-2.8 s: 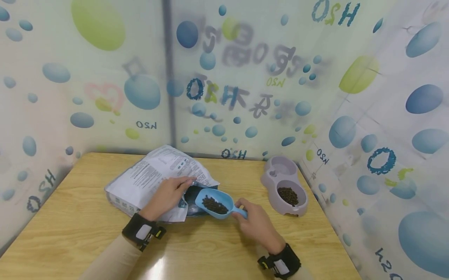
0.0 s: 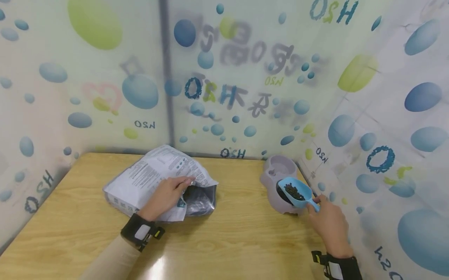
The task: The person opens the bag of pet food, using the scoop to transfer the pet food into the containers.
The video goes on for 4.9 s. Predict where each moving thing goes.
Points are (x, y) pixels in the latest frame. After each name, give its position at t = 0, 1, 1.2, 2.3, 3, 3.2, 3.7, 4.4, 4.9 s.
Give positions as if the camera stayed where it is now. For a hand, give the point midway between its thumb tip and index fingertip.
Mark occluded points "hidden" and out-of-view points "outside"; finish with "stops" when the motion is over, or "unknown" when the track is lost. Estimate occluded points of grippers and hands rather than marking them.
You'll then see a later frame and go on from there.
light blue plastic scoop: (297, 193) (303, 191) (303, 189) (300, 185) (280, 183) (275, 184) (258, 188) (240, 197) (224, 206)
right hand: (308, 203) (314, 197) (314, 195) (310, 193) (290, 191) (285, 191) (269, 194) (252, 202) (236, 209)

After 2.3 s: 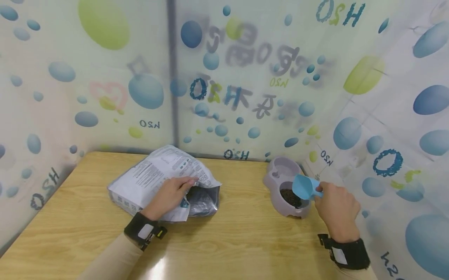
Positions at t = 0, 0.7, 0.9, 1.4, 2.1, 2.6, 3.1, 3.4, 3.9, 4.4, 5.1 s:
light blue plastic scoop: (304, 187) (284, 185) (279, 186) (262, 189) (244, 198) (228, 207) (220, 208) (217, 207) (214, 206) (210, 205) (205, 202)
right hand: (315, 195) (295, 193) (290, 193) (273, 196) (256, 203) (240, 210) (231, 211) (228, 209) (224, 207) (219, 205) (211, 201)

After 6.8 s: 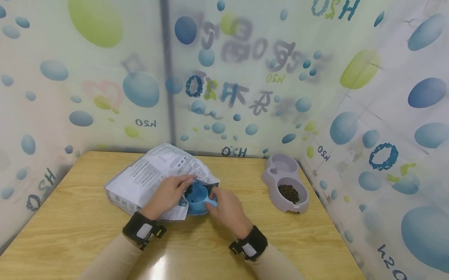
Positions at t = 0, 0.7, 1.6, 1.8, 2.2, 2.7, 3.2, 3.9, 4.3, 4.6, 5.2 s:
light blue plastic scoop: (199, 197) (200, 197) (205, 199) (207, 200) (211, 200) (216, 199) (217, 199) (228, 190) (236, 184) (245, 179) (264, 169)
right hand: (203, 204) (208, 206) (218, 206) (220, 205) (224, 203) (228, 202) (230, 200) (240, 194) (247, 189) (256, 186) (274, 176)

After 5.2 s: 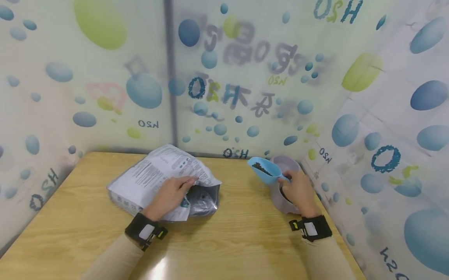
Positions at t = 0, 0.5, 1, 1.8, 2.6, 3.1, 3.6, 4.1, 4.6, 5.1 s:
light blue plastic scoop: (266, 170) (278, 166) (287, 166) (295, 167) (297, 165) (296, 163) (293, 163) (283, 165) (268, 174) (250, 195)
right hand: (276, 178) (288, 176) (296, 173) (304, 169) (308, 166) (308, 166) (305, 170) (291, 172) (277, 180) (260, 199)

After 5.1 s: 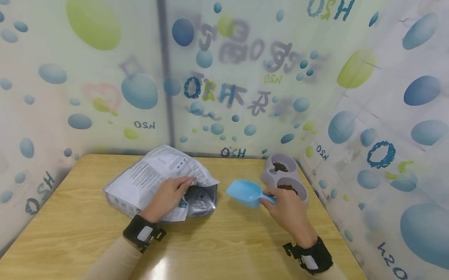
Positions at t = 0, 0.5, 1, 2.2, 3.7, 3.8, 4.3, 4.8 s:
light blue plastic scoop: (248, 194) (227, 207) (216, 207) (201, 199) (198, 195) stops
right hand: (258, 197) (238, 209) (224, 207) (207, 196) (203, 196) (203, 196) (204, 196) (206, 200)

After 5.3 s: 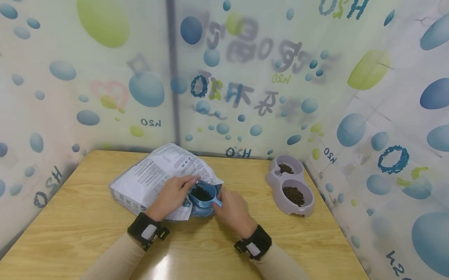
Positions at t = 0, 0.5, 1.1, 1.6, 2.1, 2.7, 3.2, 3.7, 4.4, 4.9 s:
light blue plastic scoop: (203, 194) (204, 194) (206, 198) (210, 201) (213, 201) (218, 202) (227, 197) (238, 187) (253, 176) (269, 169)
right hand: (212, 204) (212, 203) (216, 204) (222, 206) (226, 206) (230, 206) (239, 201) (250, 193) (263, 182) (278, 176)

